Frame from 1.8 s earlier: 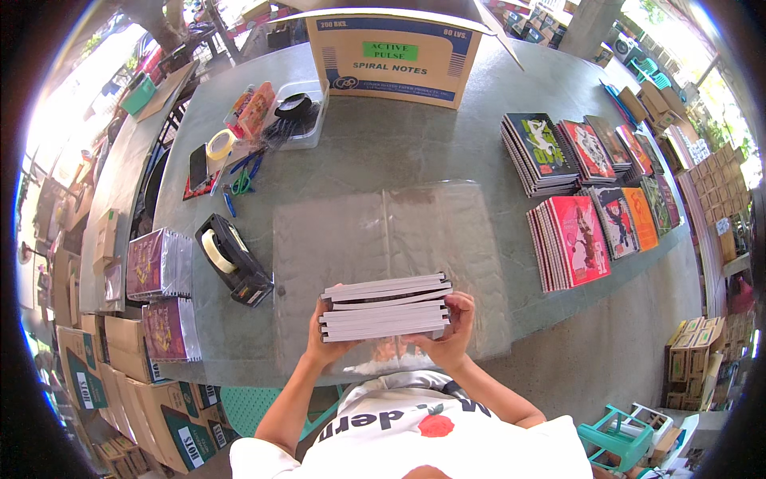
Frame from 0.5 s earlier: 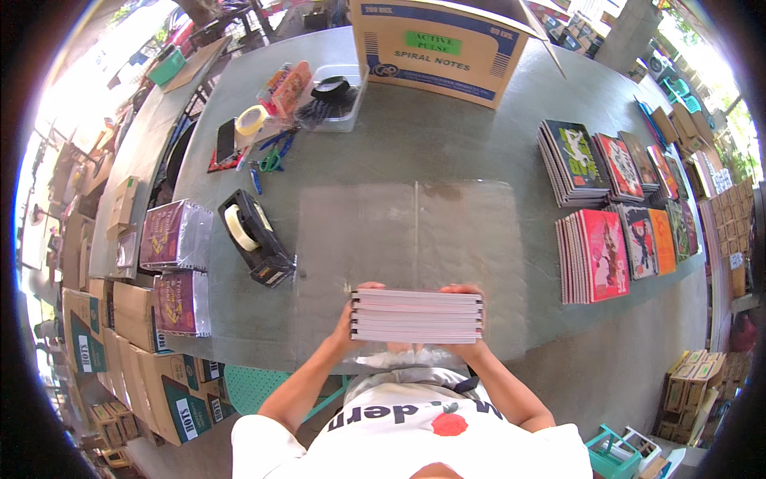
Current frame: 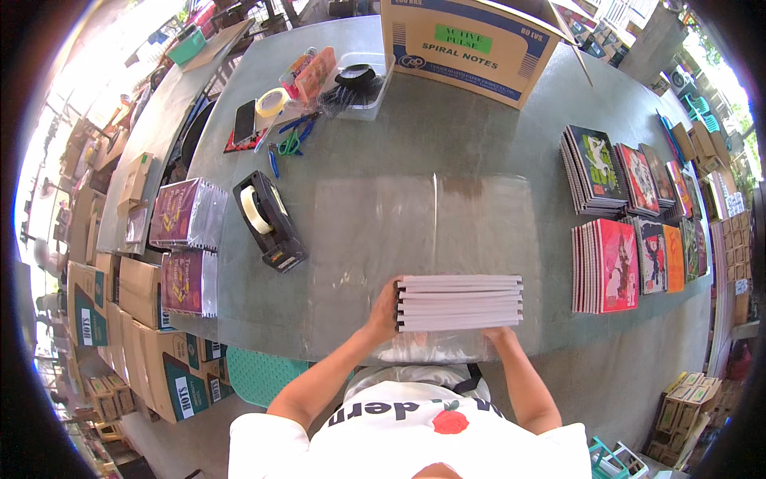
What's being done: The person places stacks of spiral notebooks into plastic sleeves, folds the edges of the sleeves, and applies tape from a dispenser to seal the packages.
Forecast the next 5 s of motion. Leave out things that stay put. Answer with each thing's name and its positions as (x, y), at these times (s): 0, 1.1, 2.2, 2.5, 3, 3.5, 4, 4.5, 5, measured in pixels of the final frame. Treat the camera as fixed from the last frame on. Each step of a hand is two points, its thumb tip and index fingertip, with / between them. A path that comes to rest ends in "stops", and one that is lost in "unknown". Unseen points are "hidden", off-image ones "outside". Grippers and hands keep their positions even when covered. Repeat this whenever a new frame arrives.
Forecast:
stack of spiral notebooks: (460, 302) (440, 264) stops
clear plastic sleeve: (429, 249) (429, 249) (447, 270) (448, 268) (445, 263) (443, 251) (434, 253) (435, 247) (410, 259)
left hand: (412, 316)/(405, 282) (441, 342)/(439, 330) (429, 345)/(422, 321) (430, 344)/(427, 326) (426, 238)/(403, 207) (447, 169)/(444, 140) (424, 200)/(424, 190) (465, 194)/(475, 178) (368, 195)/(361, 184)
right hand: (472, 304)/(468, 288) (469, 288)/(478, 300) (519, 268)/(517, 269) (517, 263)/(515, 274) (444, 285)/(451, 291) (428, 306)/(438, 297) (431, 295)/(437, 269) (431, 287)/(437, 256) (429, 284)/(436, 253)

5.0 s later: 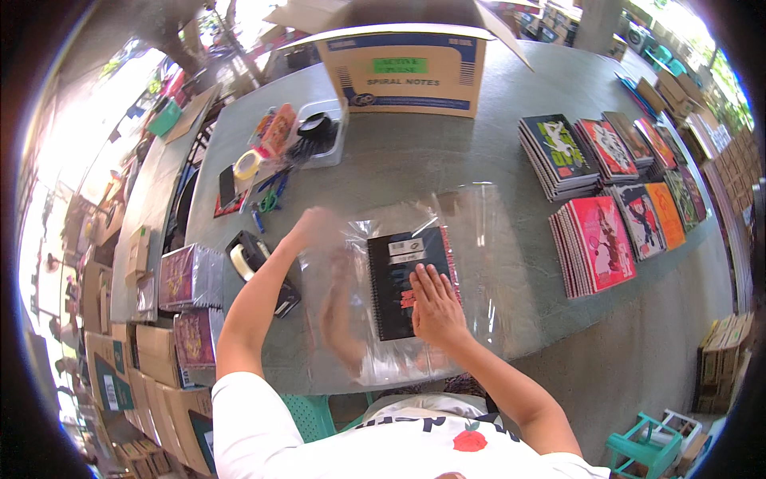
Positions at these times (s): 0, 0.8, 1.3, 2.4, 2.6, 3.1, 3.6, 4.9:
stack of spiral notebooks: (409, 283) (409, 283) (409, 283) (409, 283) (409, 283) (409, 283) (416, 282) (432, 279)
clear plastic sleeve: (395, 285) (389, 293) (412, 283) (415, 286) (417, 285) (416, 284) (416, 282) (433, 285)
left hand: (343, 235)/(335, 226) (365, 298)/(361, 308) (429, 306)/(422, 301) (246, 299)/(253, 305) (257, 289)/(261, 295) (336, 292)/(327, 295) (401, 269)/(374, 256) (437, 295)/(433, 263)
right hand: (414, 305)/(414, 275) (430, 316)/(413, 256) (432, 289)/(417, 240) (435, 290)/(432, 279) (429, 284)/(430, 274) (426, 291)/(426, 233) (440, 274)/(461, 238) (467, 299)/(473, 280)

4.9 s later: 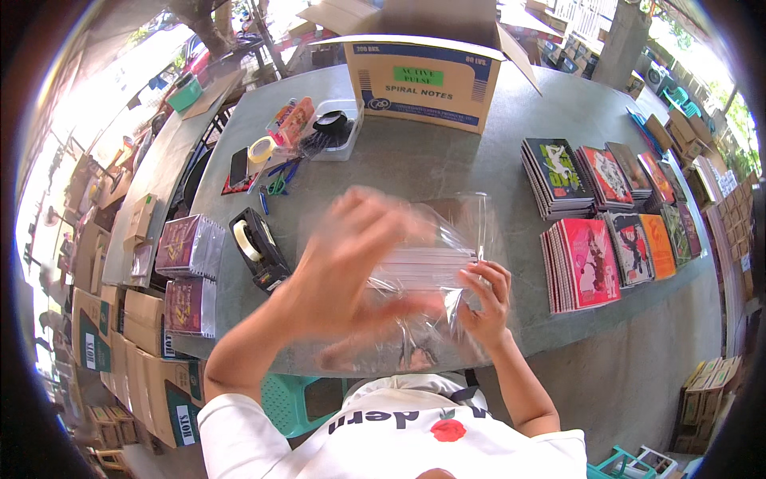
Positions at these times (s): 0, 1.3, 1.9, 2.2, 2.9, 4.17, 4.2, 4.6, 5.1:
stack of spiral notebooks: (421, 269) (418, 265) (419, 265) (420, 265) (420, 266) (408, 271) (408, 269) (407, 267) (403, 280)
clear plastic sleeve: (421, 273) (418, 269) (418, 268) (420, 270) (420, 269) (409, 279) (409, 277) (411, 273) (404, 286)
left hand: (423, 274)/(422, 242) (394, 259)/(394, 256) (384, 231)/(382, 211) (362, 241)/(359, 203) (398, 270)/(396, 249) (256, 263)/(259, 272) (261, 267)/(267, 276) (375, 308)/(380, 313) (472, 321)/(464, 320)
right hand: (452, 295)/(460, 276) (445, 300)/(427, 278) (433, 299)/(421, 280) (436, 298)/(430, 283) (442, 267)/(445, 240) (444, 290)/(417, 261) (446, 289)/(419, 261) (444, 284)/(417, 256) (413, 286)/(391, 234)

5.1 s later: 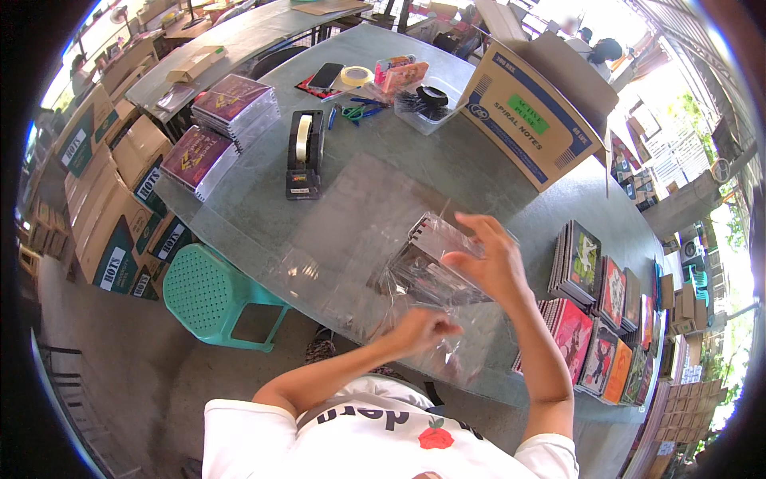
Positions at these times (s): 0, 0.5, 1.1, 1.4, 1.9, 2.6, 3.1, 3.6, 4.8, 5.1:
stack of spiral notebooks: (438, 257) (455, 251) (450, 269) (435, 260) (444, 267) (432, 255) (430, 256) (425, 259) (433, 261) (433, 267)
clear plastic sleeve: (433, 263) (447, 265) (454, 267) (440, 255) (442, 268) (429, 258) (437, 251) (426, 259) (431, 262) (431, 268)
left hand: (455, 333)/(446, 329) (424, 265)/(418, 230) (437, 302)/(460, 269) (399, 307)/(408, 292) (424, 252)/(435, 248) (415, 241)/(428, 237) (430, 204)/(446, 200) (449, 238)/(462, 234) (418, 246)/(428, 216) (409, 268)/(426, 257)
right hand: (440, 268)/(452, 214) (468, 284)/(492, 245) (453, 307)/(479, 286) (450, 300)/(476, 269) (450, 295)/(466, 256) (445, 299)/(444, 263) (447, 300)/(443, 264) (438, 303)/(434, 270) (454, 256)/(472, 237) (458, 286)/(452, 254)

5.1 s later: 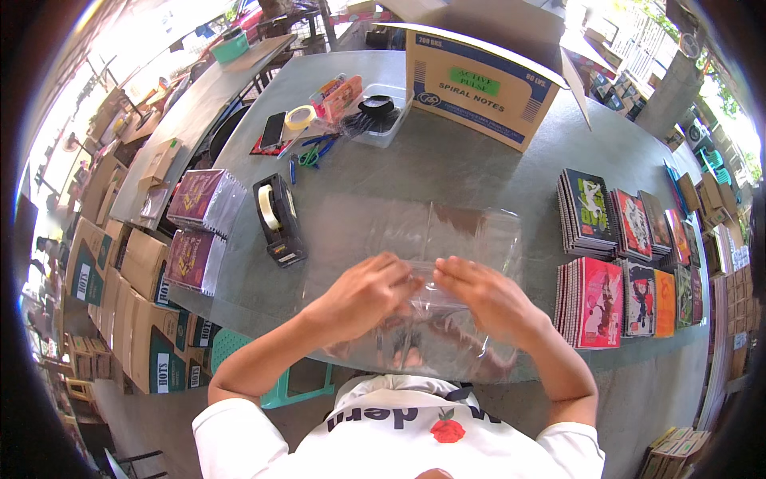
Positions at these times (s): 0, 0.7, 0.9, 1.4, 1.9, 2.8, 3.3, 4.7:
stack of spiral notebooks: (427, 291) (417, 287) (420, 285) (411, 282) (433, 325) (184, 261) (188, 255) (188, 255)
clear plastic sleeve: (427, 291) (417, 287) (420, 285) (411, 282) (435, 331) (184, 263) (192, 256) (192, 256)
pink tennis notebook: (602, 303) (602, 303) (602, 303) (602, 303) (602, 303) (602, 303) (602, 303) (588, 282)
left hand: (403, 303)/(414, 288) (279, 234)/(269, 232) (278, 230)/(277, 237) (397, 315)/(403, 320) (367, 319)/(388, 324) (173, 281)/(176, 273) (176, 265)/(183, 278) (567, 272)/(563, 262)
right hand: (458, 301)/(441, 274) (448, 306)/(417, 280) (450, 305)/(418, 280) (445, 301)/(415, 278) (478, 308)/(465, 309) (238, 477)/outside outside (587, 219)/(595, 208)

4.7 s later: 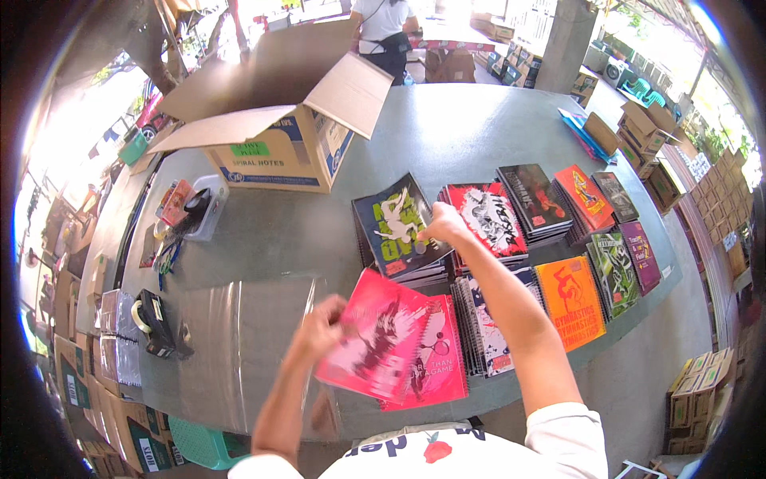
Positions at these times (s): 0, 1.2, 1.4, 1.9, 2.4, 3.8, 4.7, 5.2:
pink tennis notebook: (375, 335) (582, 271) (606, 255) (608, 241) (610, 239) (630, 276) (619, 279) hidden
navy and lime green notebook: (400, 224) (598, 314) hidden hidden hidden hidden hidden hidden
red baseball notebook: (488, 218) (495, 213) (582, 269) (609, 283) (633, 312) hidden hidden hidden
gray and navy karate notebook: (491, 329) (491, 329) (491, 329) (496, 317) (613, 287) (614, 357) (596, 329) (596, 322)
orange gymnastics notebook: (571, 302) (571, 302) (571, 302) (571, 302) (572, 303) (652, 295) hidden hidden
black basketball notebook: (534, 196) (534, 196) (534, 196) (534, 196) (534, 196) (622, 322) (615, 364) hidden
green soccer notebook: (614, 272) (614, 272) (614, 272) (614, 272) (614, 272) (589, 269) (622, 328) (604, 347)
red-orange volleyball notebook: (584, 196) (584, 196) (584, 196) (584, 196) (584, 196) (584, 196) (584, 195) (662, 300)
left hand: (359, 324)/(352, 313) (518, 225)/(511, 224) (580, 290)/(571, 289) (510, 298)/(490, 276) (551, 316)/(546, 284) (602, 259)/(595, 233) (598, 219)/(595, 197) (626, 278)/(635, 283)
right hand: (418, 237)/(433, 217) (589, 281)/(585, 272) (598, 272)/(589, 269) (616, 278)/(608, 265) (617, 281)/(610, 272) (638, 329)/(628, 320) (635, 345)/(627, 332) (647, 333)/(630, 325)

